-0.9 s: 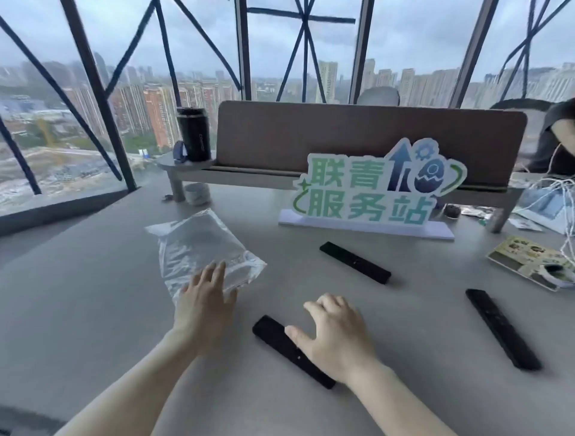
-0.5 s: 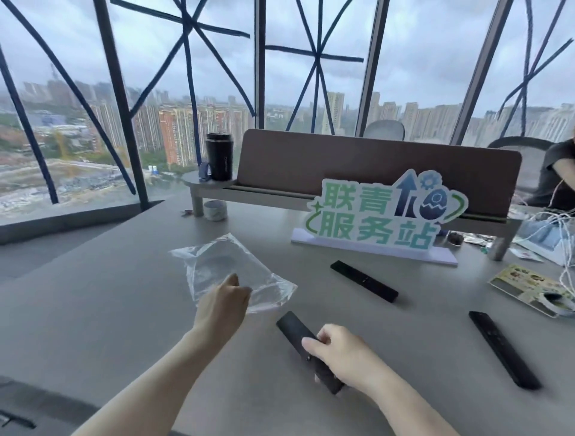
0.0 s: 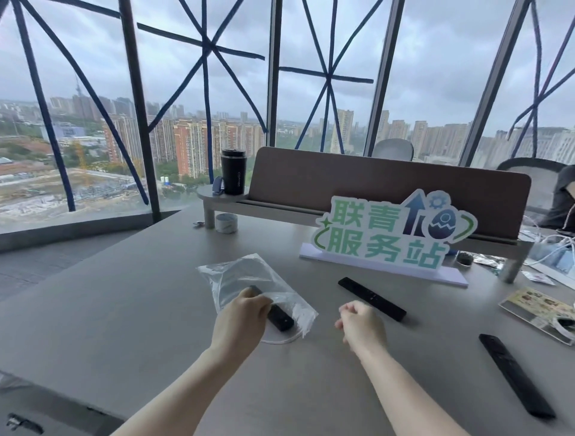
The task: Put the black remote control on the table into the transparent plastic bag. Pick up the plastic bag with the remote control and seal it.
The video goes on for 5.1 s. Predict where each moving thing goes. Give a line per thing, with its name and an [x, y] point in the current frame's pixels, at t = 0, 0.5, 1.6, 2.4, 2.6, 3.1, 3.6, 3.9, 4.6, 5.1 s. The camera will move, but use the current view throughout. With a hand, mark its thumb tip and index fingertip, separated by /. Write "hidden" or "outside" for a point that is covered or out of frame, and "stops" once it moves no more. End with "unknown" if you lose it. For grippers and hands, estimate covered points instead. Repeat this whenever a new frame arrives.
transparent plastic zip bag: [256, 295] [261, 294] [275, 298] [273, 304] [269, 303] [301, 281] [360, 326] [390, 323] [398, 322] [397, 320]
black remote control with grey button face: [372, 298] [377, 298] [254, 313] hidden hidden hidden hidden hidden hidden hidden
black remote control: [516, 375] [516, 375] [516, 375] [299, 313] hidden hidden hidden hidden hidden hidden
left hand: [267, 301]/[271, 308] [281, 303]/[284, 308] [318, 304]/[317, 308] [302, 304]/[302, 312] [296, 321]/[299, 321] [260, 256]/[270, 247] [308, 228]/[313, 216] [311, 246]/[312, 248] [372, 227]/[375, 235] [375, 222]/[377, 228]
right hand: [349, 311]/[339, 314] [377, 314]/[387, 320] [506, 377]/[509, 359] [359, 326]/[350, 316] [325, 313]/[324, 300] [368, 254]/[354, 251] [419, 217]/[410, 221] [443, 225]/[433, 231] [388, 227]/[393, 235] [383, 221]/[386, 231]

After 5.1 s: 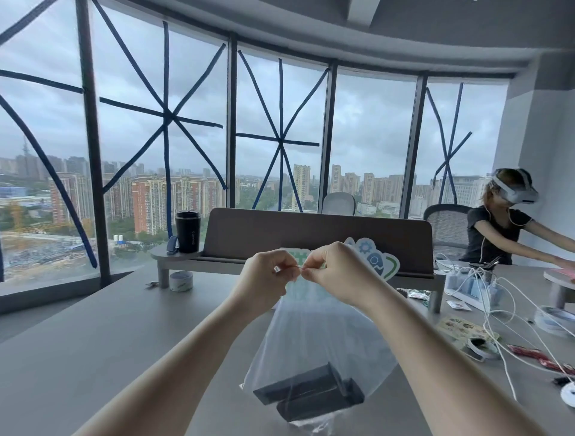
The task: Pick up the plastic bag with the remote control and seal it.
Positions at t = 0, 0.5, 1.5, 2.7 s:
transparent plastic zip bag: [314, 351] [298, 349] [259, 324] [199, 282]
left hand: [294, 270]/[296, 275] [290, 266]/[291, 273] [229, 250]/[234, 254] [159, 271]/[163, 271]
right hand: [298, 270]/[302, 277] [300, 264]/[302, 274] [318, 282]/[321, 293] [228, 278]/[234, 288]

